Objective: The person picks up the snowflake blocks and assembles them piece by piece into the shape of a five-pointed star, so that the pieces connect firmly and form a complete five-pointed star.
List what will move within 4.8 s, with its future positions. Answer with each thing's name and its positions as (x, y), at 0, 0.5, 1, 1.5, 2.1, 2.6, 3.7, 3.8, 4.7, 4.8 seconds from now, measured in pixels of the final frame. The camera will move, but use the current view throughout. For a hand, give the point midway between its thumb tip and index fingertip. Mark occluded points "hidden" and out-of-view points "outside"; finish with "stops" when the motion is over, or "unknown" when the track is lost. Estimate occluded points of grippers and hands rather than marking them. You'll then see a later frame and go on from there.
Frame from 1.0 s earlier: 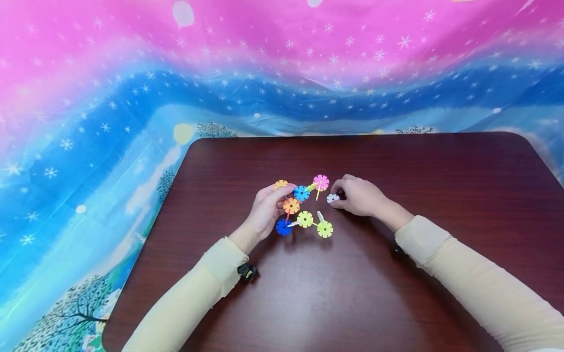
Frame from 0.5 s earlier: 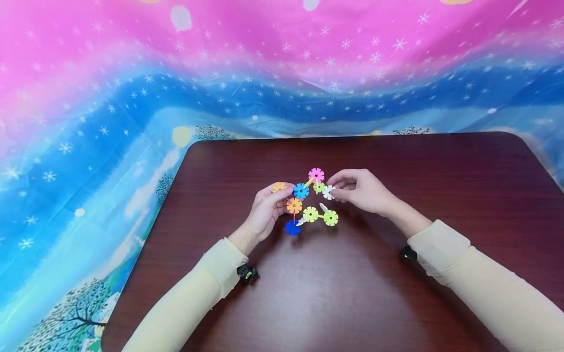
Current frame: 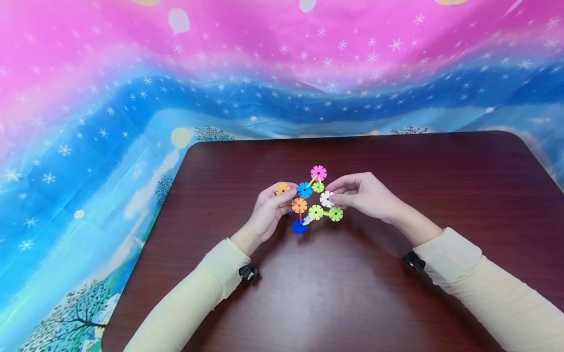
multicolored snowflake block assembly: (308, 201) (312, 209) (314, 217) (318, 220) (298, 222) (255, 227) (260, 227) (264, 226) (301, 212) (301, 212)
white snowflake block: (327, 198) (324, 201) (323, 208) (325, 207) (304, 208) (261, 213) (266, 214) (270, 213) (302, 197) (303, 197)
green snowflake piece with blue connector: hidden hidden hidden hidden hidden (282, 207) (295, 199) (301, 195) (327, 189) (327, 189)
left hand: (299, 190) (308, 193) (313, 193) (316, 194) (293, 195) (249, 202) (259, 202) (266, 204) (302, 196) (303, 195)
right hand: (332, 196) (330, 198) (327, 204) (335, 202) (324, 192) (301, 197) (297, 200) (303, 196) (329, 184) (329, 184)

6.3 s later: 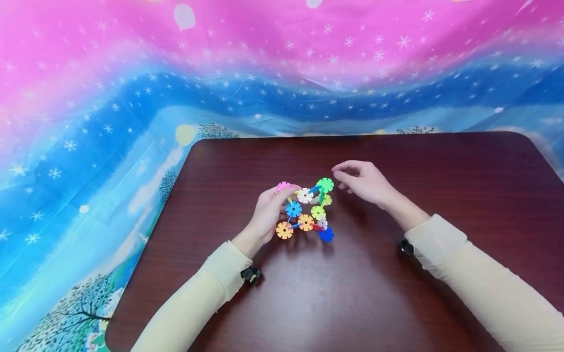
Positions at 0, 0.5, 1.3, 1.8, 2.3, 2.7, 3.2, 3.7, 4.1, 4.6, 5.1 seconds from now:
multicolored snowflake block assembly: (306, 211) (307, 209) (305, 206) (312, 206) (319, 213) (319, 219) (319, 220) (319, 223) (321, 232) (318, 234) (316, 230)
white snowflake block: (305, 196) (307, 193) (304, 190) (310, 190) (313, 202) (312, 209) (313, 211) (312, 214) (310, 218) (308, 220) (304, 218)
green snowflake piece with blue connector: (324, 186) (325, 182) (322, 180) (324, 177) (312, 181) (310, 188) (312, 190) (313, 192) (313, 195) (312, 197) (306, 194)
yellow-green snowflake block: hidden hidden (331, 187) (329, 197) (328, 197) (325, 203) (326, 207) (327, 209) (325, 211) (325, 216) (322, 209)
left hand: (302, 188) (298, 186) (295, 184) (301, 188) (308, 191) (311, 189) (313, 192) (315, 195) (314, 196) (323, 202) (321, 206)
right hand: (336, 173) (331, 185) (336, 186) (334, 195) (333, 194) (331, 201) (331, 203) (331, 204) (336, 183) (327, 211) (330, 208)

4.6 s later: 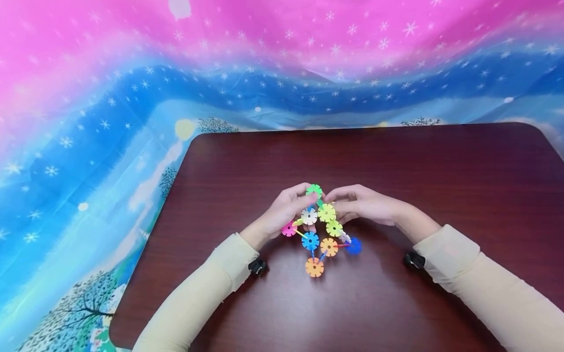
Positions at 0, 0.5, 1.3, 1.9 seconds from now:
multicolored snowflake block assembly: (320, 231) (318, 227) (323, 219) (325, 218)
white snowflake block: (309, 216) (305, 214) (312, 207) (314, 205)
green snowflake piece with blue connector: (314, 193) (307, 190) (308, 183) (312, 180)
yellow-green snowflake block: (327, 212) (324, 205) (327, 196) (329, 194)
right hand: (329, 207) (332, 204) (343, 190) (343, 188)

